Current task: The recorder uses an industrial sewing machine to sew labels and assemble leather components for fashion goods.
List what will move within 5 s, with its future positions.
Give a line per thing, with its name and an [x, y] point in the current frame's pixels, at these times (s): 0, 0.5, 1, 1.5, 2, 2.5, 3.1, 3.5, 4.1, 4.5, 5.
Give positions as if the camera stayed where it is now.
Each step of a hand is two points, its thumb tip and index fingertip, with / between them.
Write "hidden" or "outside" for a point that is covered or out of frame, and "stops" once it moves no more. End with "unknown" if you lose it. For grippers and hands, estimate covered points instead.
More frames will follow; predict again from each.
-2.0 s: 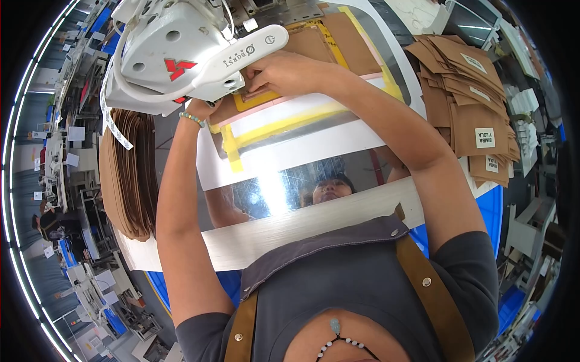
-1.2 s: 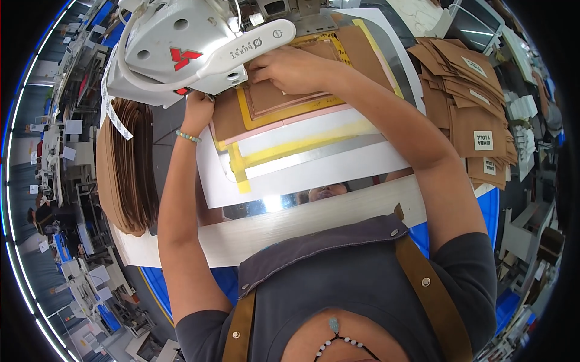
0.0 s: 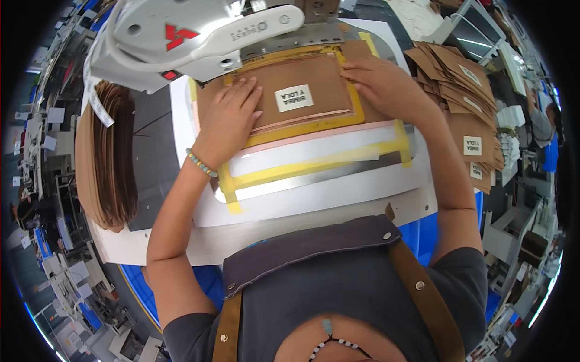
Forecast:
brown panel with labelled pocket: [292, 92] [291, 93] [289, 93] [280, 96] [262, 92] [228, 101] [199, 114] [208, 115] [208, 115] [204, 111] [205, 96]
left hand: [256, 112]/[259, 89] [254, 114]/[262, 90] [258, 113]/[265, 88] [256, 112]/[256, 89] [262, 112]/[265, 91] [254, 113]/[259, 92] [238, 112]/[241, 91] [220, 148]/[224, 123] [237, 152]/[246, 126] [237, 141]/[248, 119] [233, 117]/[242, 100]
right hand: [360, 84]/[346, 73] [346, 87]/[324, 69] [344, 89]/[313, 68] [334, 87]/[305, 71] [307, 92]/[285, 76] [283, 98]/[266, 82] [263, 116]/[252, 92] [295, 111]/[277, 95] [275, 126]/[252, 119] [298, 103]/[278, 96] [306, 83]/[294, 76]

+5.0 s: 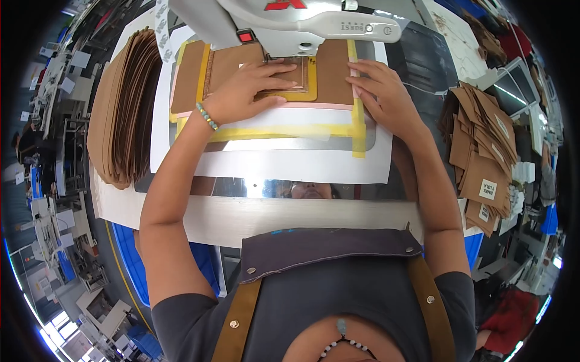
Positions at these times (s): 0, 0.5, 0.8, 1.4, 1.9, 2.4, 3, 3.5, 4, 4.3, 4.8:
brown panel with labelled pocket: [258, 72] [269, 64] [260, 59] [262, 63] [310, 61] [338, 56] [222, 160] [223, 160] [220, 160] [174, 186] [172, 246]
left hand: [281, 101]/[294, 87] [277, 74]/[288, 63] [222, 70]/[225, 60] [185, 96]/[186, 77] [230, 81]/[227, 66] [263, 80]/[255, 79] [194, 244]/[192, 242] [183, 193]/[165, 194] [166, 197]/[162, 202] [123, 237]/[124, 238] [159, 286]/[162, 290]
right hand: [360, 90]/[350, 80] [362, 90]/[351, 81] [361, 92]/[349, 82] [358, 95]/[347, 82] [396, 99]/[393, 92] [410, 80]/[413, 82] [389, 78]/[386, 71] [250, 157]/[229, 144] [253, 153]/[230, 142] [253, 137]/[233, 127] [257, 136]/[240, 129]

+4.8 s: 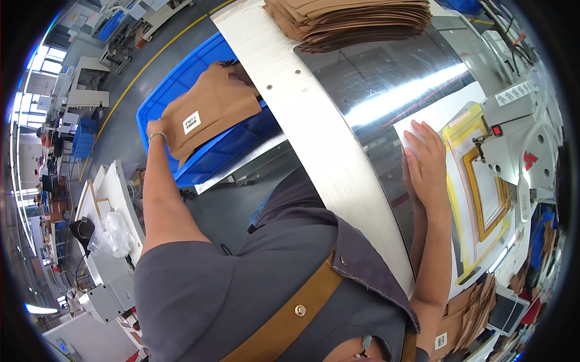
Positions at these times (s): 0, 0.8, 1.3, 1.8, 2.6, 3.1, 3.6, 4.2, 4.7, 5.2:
brown panel with labelled pocket: [207, 110] [210, 106] [205, 94] stops
translucent white strip: [435, 168] [435, 168] [435, 168] [435, 168] [451, 207] [440, 219] [481, 235] [461, 169] [474, 188] [472, 186]
left hand: [161, 119]/[157, 125] [204, 79]/[205, 80] [195, 58]/[191, 61] [313, 8]/[313, 9] [448, 184]/[451, 181] [436, 202]/[445, 199] [442, 166]/[456, 160] [437, 172]/[450, 150] [439, 164]/[449, 147] [438, 163]/[450, 146]
right hand: [410, 152]/[408, 134] [427, 184]/[428, 165] [448, 234]/[453, 225] [458, 236]/[467, 229] [462, 236]/[466, 231] [445, 225]/[449, 217] [498, 217]/[498, 217] [463, 164]/[468, 164] [487, 205]/[487, 203] [485, 214]/[483, 212]

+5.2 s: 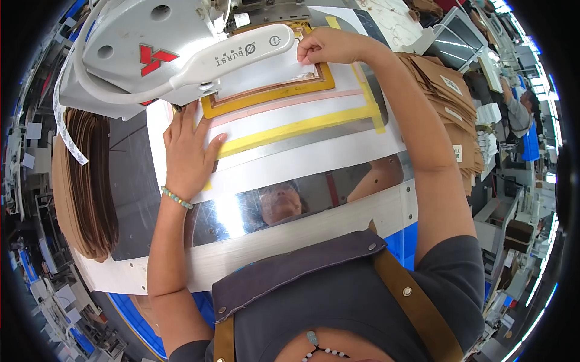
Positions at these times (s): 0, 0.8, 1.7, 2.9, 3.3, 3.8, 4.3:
plain brown panel: hidden hidden hidden [69, 199] [60, 187] [62, 202] [80, 183]
right hand: [305, 63]/[304, 64] [316, 71]/[312, 71] [305, 76]/[315, 61] [323, 58]/[332, 64] [322, 59]/[327, 62] [302, 76]/[307, 77] [280, 112]/[290, 108]

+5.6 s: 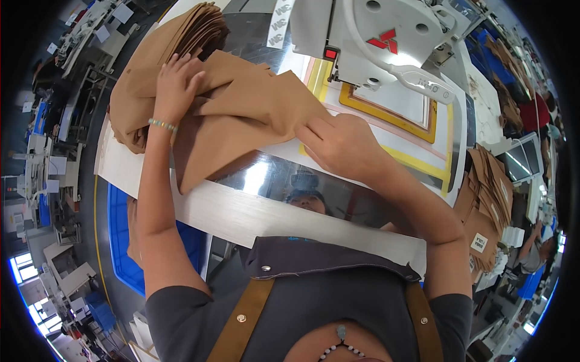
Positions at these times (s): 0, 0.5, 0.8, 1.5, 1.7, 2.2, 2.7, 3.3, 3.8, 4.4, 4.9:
plain brown panel: [240, 113] [260, 117] [281, 111] [340, 126] [341, 122] [351, 114] [368, 96] [382, 94] stops
left hand: [201, 71]/[194, 63] [225, 179]/[230, 168] [231, 153]/[234, 148] [300, 118]/[309, 100] [304, 89]/[311, 74] [289, 64]/[291, 57] [290, 112]/[296, 84] [294, 122]/[310, 97] [304, 111]/[318, 86] [300, 117]/[314, 96] [300, 118]/[314, 97]
right hand: [310, 139]/[304, 131] [340, 140]/[339, 136] [366, 144]/[361, 132] [421, 162]/[421, 154] [417, 163]/[418, 157] [403, 122]/[402, 104] [403, 105]/[416, 94] [431, 130]/[435, 111] [437, 151]/[442, 129] [436, 163]/[446, 141] [432, 165]/[438, 146]

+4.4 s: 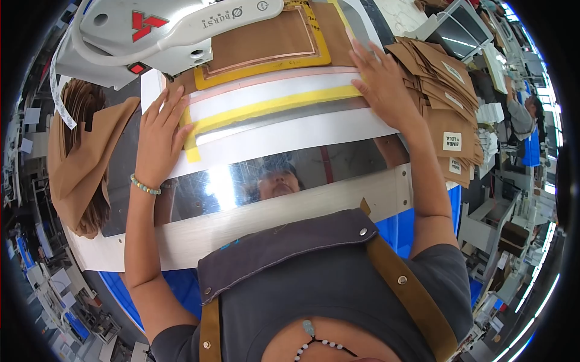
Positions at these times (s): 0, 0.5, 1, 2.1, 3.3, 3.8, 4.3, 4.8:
brown pocket piece with white label: hidden [438, 65] [438, 65] [438, 65] [429, 38] [249, 49] [261, 46] [261, 46]
brown pocket piece with white label: hidden hidden hidden hidden hidden [449, 71] [429, 59] [481, 60]
left hand: [184, 123]/[185, 97] [185, 124]/[185, 97] [186, 121]/[178, 90] [177, 127]/[177, 100] outside [183, 152]/[189, 136] [176, 155]/[181, 139] [172, 157]/[177, 141]
right hand: [352, 81]/[353, 52] [350, 85]/[347, 62] [356, 82]/[349, 60] [346, 93]/[346, 67] [445, 40]/[444, 40] [265, 38]/[265, 39] [434, 44]/[431, 42] [507, 57]/[506, 50]

